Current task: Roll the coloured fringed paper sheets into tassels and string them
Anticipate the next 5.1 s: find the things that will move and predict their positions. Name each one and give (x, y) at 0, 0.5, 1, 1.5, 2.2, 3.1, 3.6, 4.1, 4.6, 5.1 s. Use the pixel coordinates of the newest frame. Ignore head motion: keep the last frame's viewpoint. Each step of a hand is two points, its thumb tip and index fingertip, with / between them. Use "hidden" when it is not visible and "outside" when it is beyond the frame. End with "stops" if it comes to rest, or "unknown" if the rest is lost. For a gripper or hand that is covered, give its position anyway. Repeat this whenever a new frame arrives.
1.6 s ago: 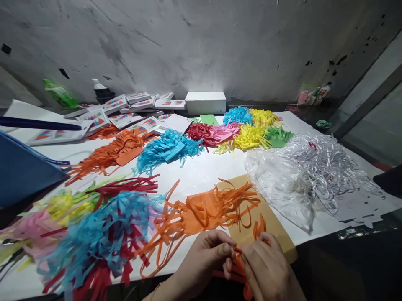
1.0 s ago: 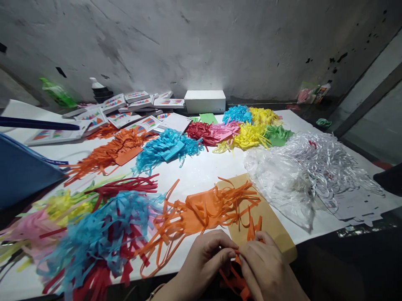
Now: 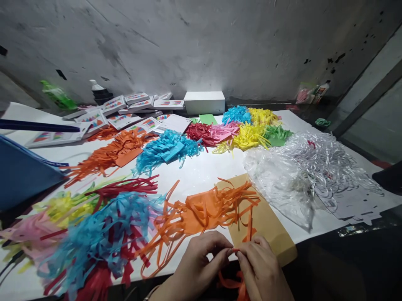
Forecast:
orange paper tassel: (239, 274) (237, 279) (234, 281) (203, 258) (82, 239) stops
orange fringed paper sheet: (203, 210) (203, 210) (203, 210) (203, 210) (204, 226) (203, 232) (200, 235) (201, 233) (197, 232) (197, 240)
left hand: (230, 249)/(232, 257) (228, 253)/(235, 259) (221, 260)/(226, 267) (162, 238)/(167, 243) (197, 221)/(197, 216) (194, 234)/(202, 231) (194, 253)/(202, 245) (188, 228)/(193, 231) (195, 234)/(195, 220) (184, 240)/(187, 246)
right hand: (243, 252)/(237, 261) (240, 255)/(232, 255) (236, 262)/(229, 270) (222, 257)/(218, 239) (217, 245)/(209, 244) (220, 251)/(210, 249) (215, 250)/(209, 249) (216, 229)/(213, 233) (207, 242)/(200, 240) (211, 242)/(209, 246)

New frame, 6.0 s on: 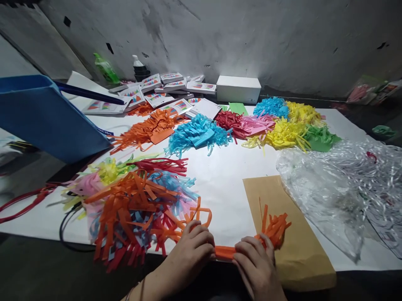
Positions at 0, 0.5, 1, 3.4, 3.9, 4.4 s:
left hand: (215, 248)/(215, 257) (215, 246)/(219, 253) (210, 252)/(213, 261) (313, 179)/(309, 174) (317, 175)/(310, 176) (330, 245)/(311, 227)
right hand: (239, 259)/(233, 261) (237, 261)/(227, 255) (238, 257)/(232, 263) unknown

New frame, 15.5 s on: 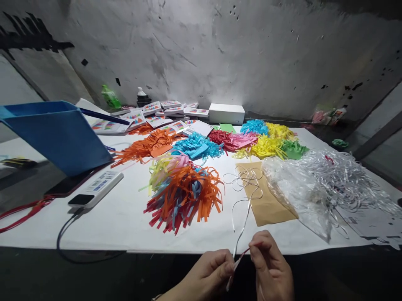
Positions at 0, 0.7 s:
thin white ribbon string: (246, 199) (239, 193)
threading needle: (242, 255) (237, 232)
left hand: (235, 264)/(227, 283) (234, 245)/(241, 221)
right hand: (252, 246)/(250, 254) (247, 219)/(244, 221)

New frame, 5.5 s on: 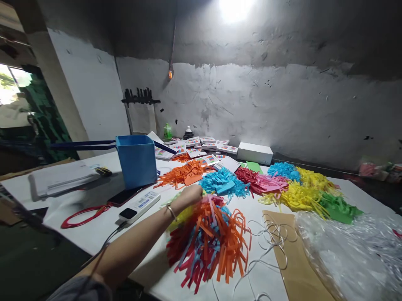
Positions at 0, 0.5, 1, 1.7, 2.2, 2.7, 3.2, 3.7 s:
bunch of pink, yellow and green tassels: (195, 209) (200, 237) outside outside outside outside outside outside
thin white ribbon string: hidden hidden (281, 279) (283, 289) (287, 296) (275, 266) (275, 256) (274, 255)
left hand: (208, 189)/(206, 185) (199, 239)/(199, 245) outside outside outside outside outside outside

